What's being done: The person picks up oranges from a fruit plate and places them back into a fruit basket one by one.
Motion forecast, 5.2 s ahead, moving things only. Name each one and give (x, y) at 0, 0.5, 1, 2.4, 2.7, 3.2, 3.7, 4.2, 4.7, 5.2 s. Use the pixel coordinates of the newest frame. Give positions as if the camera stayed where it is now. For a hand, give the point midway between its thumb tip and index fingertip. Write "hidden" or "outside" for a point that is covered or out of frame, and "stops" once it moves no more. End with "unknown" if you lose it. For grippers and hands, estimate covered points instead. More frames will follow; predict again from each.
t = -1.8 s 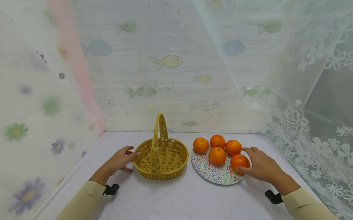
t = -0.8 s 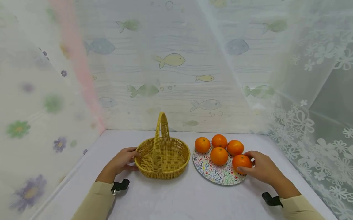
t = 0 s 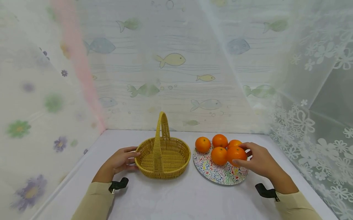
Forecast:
orange: (237, 156) (227, 148) (212, 139) (191, 138) (186, 141) (180, 146) (177, 151) (175, 155) (174, 158) (175, 159)
right hand: (233, 154) (223, 145) (210, 137) (189, 136) (184, 140) (179, 145) (176, 150) (174, 153) (172, 156) (172, 158)

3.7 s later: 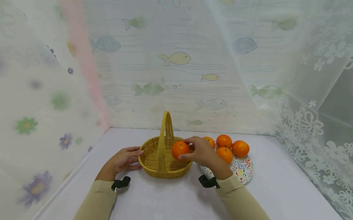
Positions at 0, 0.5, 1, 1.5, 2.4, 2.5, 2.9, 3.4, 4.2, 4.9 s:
orange: (180, 151) (179, 155) (178, 157) (178, 158) (179, 159) (179, 160) (178, 161) (172, 162) stops
right hand: (179, 149) (178, 153) (176, 155) (176, 157) (177, 157) (177, 157) (178, 154) (184, 146) (194, 141) (199, 141)

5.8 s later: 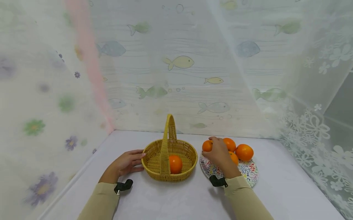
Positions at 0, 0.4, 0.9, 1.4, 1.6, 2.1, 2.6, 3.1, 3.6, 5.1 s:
orange: (209, 147) (209, 148) (208, 150) (208, 151) (208, 151) (208, 149) (208, 148) (206, 143) (198, 143) (188, 154)
right hand: (204, 145) (205, 147) (205, 149) (204, 149) (205, 148) (205, 147) (206, 145) (203, 139) (194, 140) (185, 152)

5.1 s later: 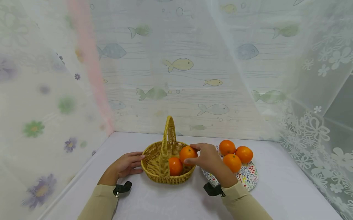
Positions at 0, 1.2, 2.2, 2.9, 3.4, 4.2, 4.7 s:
orange: (188, 156) (184, 161) (182, 165) stops
right hand: (185, 153) (181, 159) (179, 163) (179, 164) (179, 164) (183, 162) (190, 156)

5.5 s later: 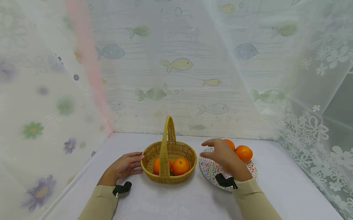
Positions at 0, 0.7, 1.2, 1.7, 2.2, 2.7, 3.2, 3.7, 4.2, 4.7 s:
orange: (230, 166) (230, 166) (230, 166) (232, 163) (230, 163) (227, 163) (224, 163) (223, 161) (220, 154) (216, 151)
right hand: (199, 149) (212, 143) (223, 142) (230, 154) (227, 160) (222, 160) (218, 159) (217, 158) (215, 151) (212, 148)

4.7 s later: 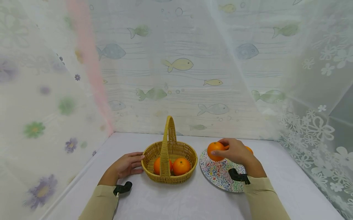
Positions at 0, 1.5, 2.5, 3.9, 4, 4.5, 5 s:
orange: (216, 151) (209, 151) (206, 153) (190, 154) (190, 154) (188, 156) (186, 158)
right hand: (212, 148) (205, 149) (201, 151) (187, 152) (187, 152) (184, 154) (183, 156)

